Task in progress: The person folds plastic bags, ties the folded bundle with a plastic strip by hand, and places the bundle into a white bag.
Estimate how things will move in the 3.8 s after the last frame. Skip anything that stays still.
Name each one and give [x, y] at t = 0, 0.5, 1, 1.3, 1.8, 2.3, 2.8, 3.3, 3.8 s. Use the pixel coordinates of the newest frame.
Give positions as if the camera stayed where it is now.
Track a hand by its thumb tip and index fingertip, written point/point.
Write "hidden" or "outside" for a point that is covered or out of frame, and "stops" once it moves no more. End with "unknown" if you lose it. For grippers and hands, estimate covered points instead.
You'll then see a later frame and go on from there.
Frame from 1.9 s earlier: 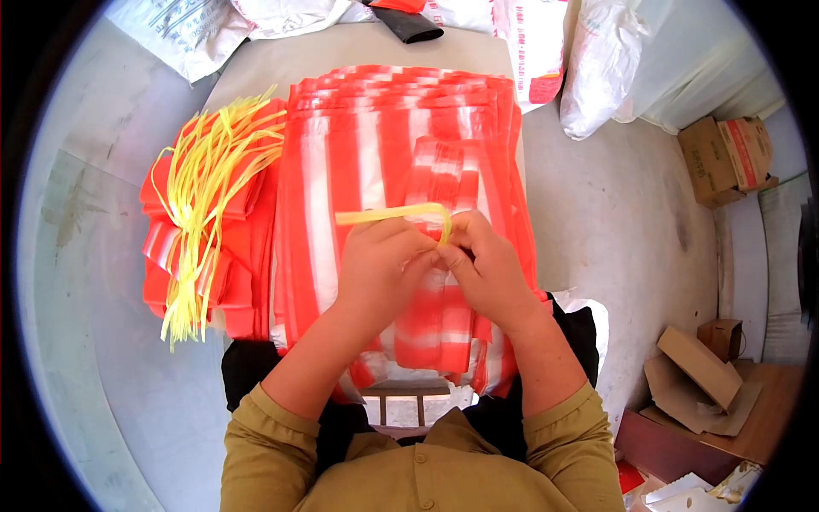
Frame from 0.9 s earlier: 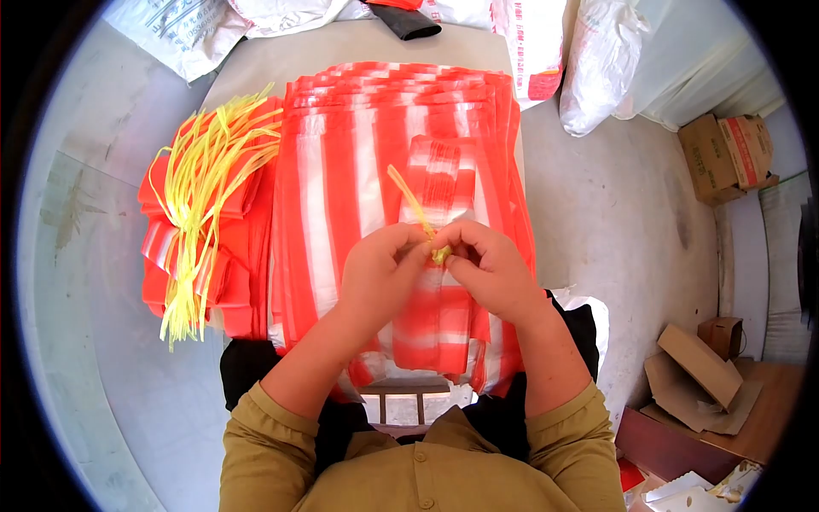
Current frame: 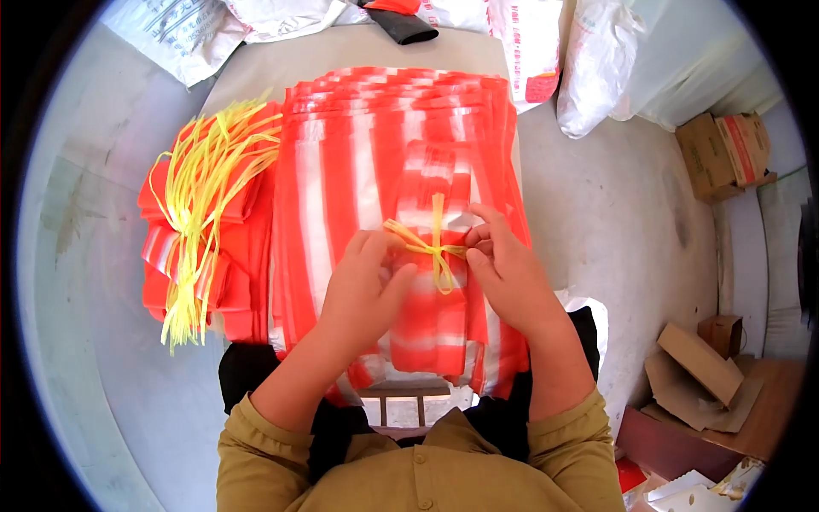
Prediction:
folded bundle of red and white striped plastic bags: [433, 256] [446, 254] [437, 267] [448, 249] [427, 264] [427, 259] [422, 251] [437, 244] [460, 252]
yellow plastic strip: [436, 250] [465, 248] [450, 257] [433, 240] [426, 262] [424, 256] [422, 246] [437, 240] [456, 254]
left hand: [408, 269]/[397, 246] [408, 258]/[403, 228] [418, 271]/[389, 216] [404, 258]/[391, 217] [400, 256]/[419, 245] [400, 250]/[413, 240] [395, 247]/[403, 231] [420, 270]/[414, 242] [446, 312]/[440, 270]
right hand: [475, 253]/[473, 213] [481, 232]/[486, 201] [471, 239]/[484, 193] [464, 256]/[484, 191] [445, 249]/[449, 208] [456, 236]/[444, 214] [444, 251]/[430, 240] [458, 243]/[449, 228] [487, 221]/[502, 182]

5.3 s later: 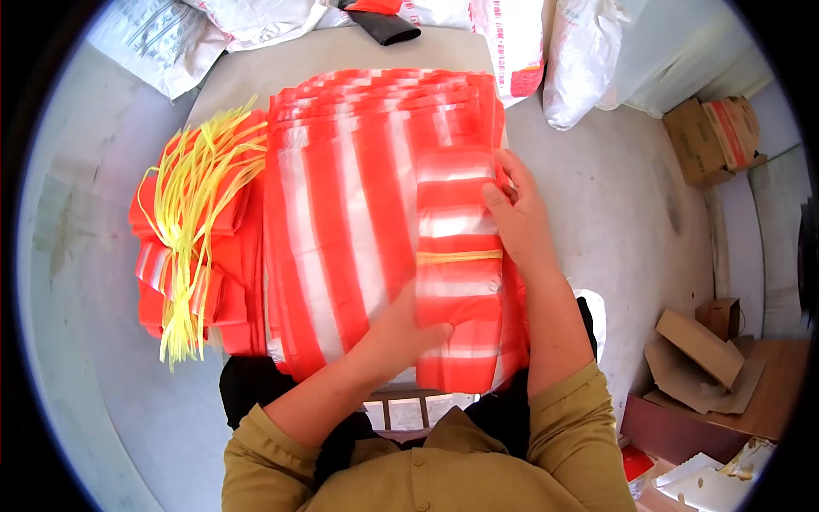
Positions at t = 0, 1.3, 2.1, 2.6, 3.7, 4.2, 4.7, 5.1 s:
folded bundle of red and white striped plastic bags: [459, 262] [477, 287] [474, 298] [471, 297] [468, 291] [448, 253] stops
yellow plastic strip: [459, 256] [477, 286] [473, 301] [469, 302] [470, 289] [449, 252] [451, 250] [447, 245]
left hand: [445, 328]/[433, 278] [429, 325]/[440, 293] [429, 325]/[434, 307] [420, 322]/[419, 326] [417, 319]/[430, 306] [437, 300]/[433, 269] [443, 295]/[443, 263] [441, 289]/[441, 258]
right hand: [486, 183]/[491, 155] [536, 199]/[527, 190] [522, 208]/[513, 205] [521, 206]/[517, 207] [524, 209]/[525, 193] [526, 189]/[519, 171] [489, 235]/[497, 197] [485, 239]/[499, 199]

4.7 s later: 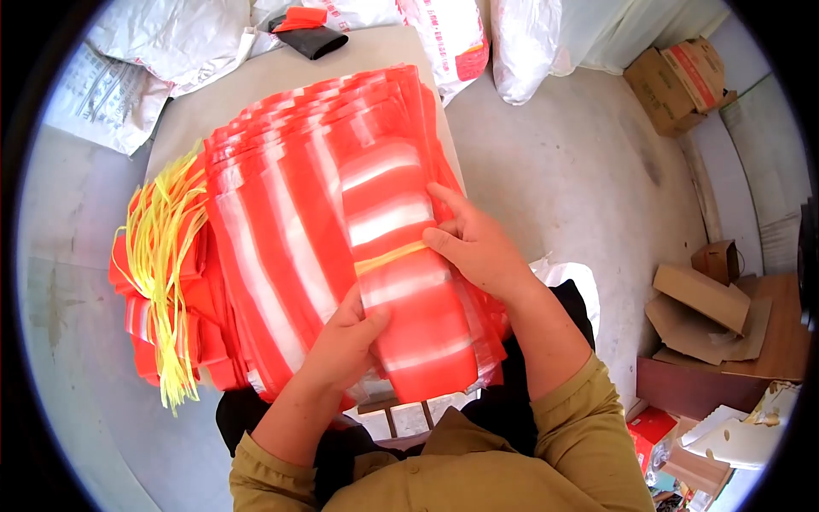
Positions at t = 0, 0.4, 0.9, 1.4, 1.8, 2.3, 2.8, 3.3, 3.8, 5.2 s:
folded bundle of red and white striped plastic bags: [397, 259] [395, 257] [397, 256] [406, 233] [405, 234] [408, 234] [628, 231] [576, 388] [544, 340] [538, 346]
yellow plastic strip: [392, 256] [387, 252] [396, 249] [405, 227] [403, 227] [406, 226] [637, 214] [577, 384] [544, 337] [539, 345]
left hand: [389, 304]/[390, 270] [387, 298]/[386, 266] [397, 312]/[390, 277] [414, 332]/[408, 297] [412, 323]/[409, 288] [418, 336]/[416, 295] [441, 468]/[464, 444] [255, 407]/[259, 378] [189, 416]/[193, 391] [187, 409]/[200, 382]
right hand: [427, 233]/[434, 190] [421, 239]/[436, 192] [414, 249]/[432, 190] [418, 237]/[441, 178] [407, 254]/[436, 180] [416, 254]/[435, 177] [642, 253]/[654, 206] [576, 394]/[592, 366] [542, 357]/[555, 340] [503, 382]/[502, 375]

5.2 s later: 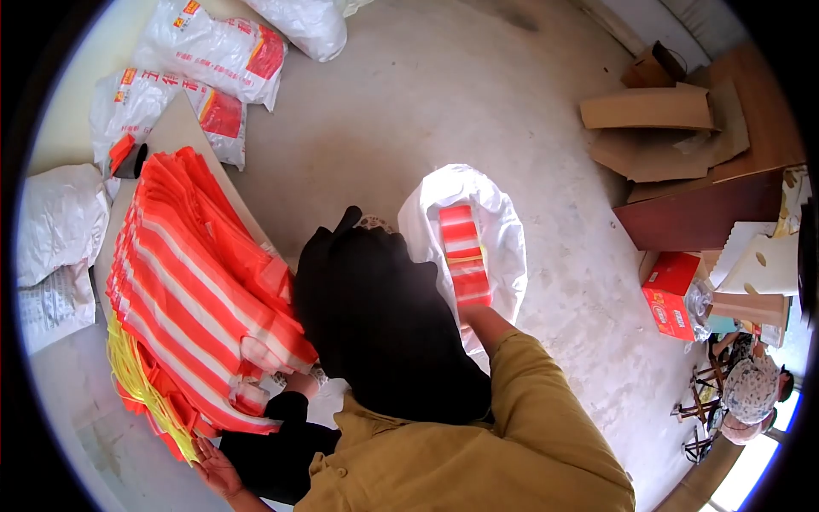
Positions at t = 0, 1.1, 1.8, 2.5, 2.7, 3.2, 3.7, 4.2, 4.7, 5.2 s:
folded bundle of red and white striped plastic bags: [465, 261] [468, 264] [467, 259] [472, 246] [472, 246] [472, 246] [472, 246] [472, 246] hidden hidden
open white woven bag: [466, 250] [466, 250] [466, 250] [464, 243] [470, 240] [464, 246] [450, 236] stops
left hand: [192, 460]/[191, 438] [190, 456]/[191, 435] [193, 460]/[191, 437] [196, 467]/[192, 443] [195, 465]/[191, 441] [193, 462]/[191, 439] [195, 469]/[188, 444] [196, 473]/[189, 450] [202, 485]/[195, 462] [194, 480]/[187, 455]
right hand: [448, 316]/[447, 308] [474, 295]/[476, 297] [462, 289]/[467, 271] [530, 242]/[531, 230] [531, 242]/[538, 230] [416, 306]/[411, 297] [434, 281]/[429, 282] [434, 214]/[430, 203] [225, 361]/[194, 341] [191, 353]/[168, 330]

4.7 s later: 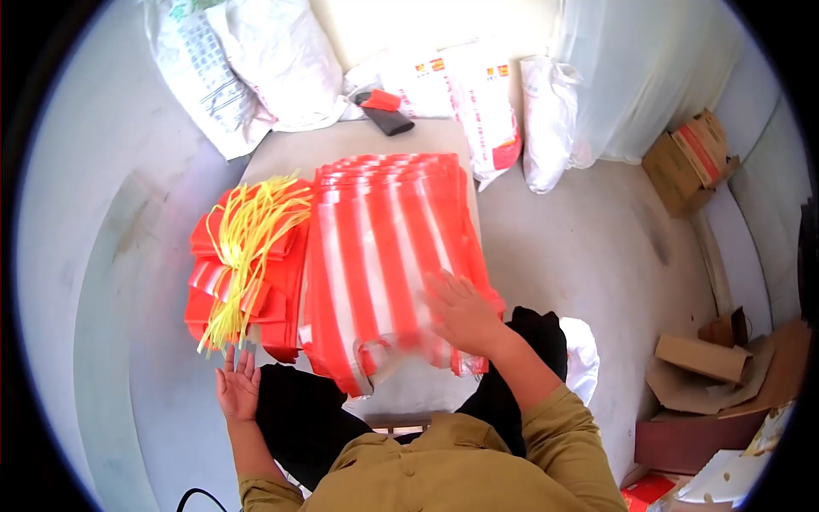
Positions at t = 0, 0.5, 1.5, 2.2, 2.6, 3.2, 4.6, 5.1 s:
left hand: [214, 365]/[230, 345] [219, 355]/[239, 335] [219, 352]/[241, 329] [210, 356]/[230, 335] stops
right hand: [434, 322]/[424, 290] [379, 290]/[371, 257] [365, 268]/[368, 235] [367, 260]/[370, 227] [352, 263]/[352, 227] outside unknown

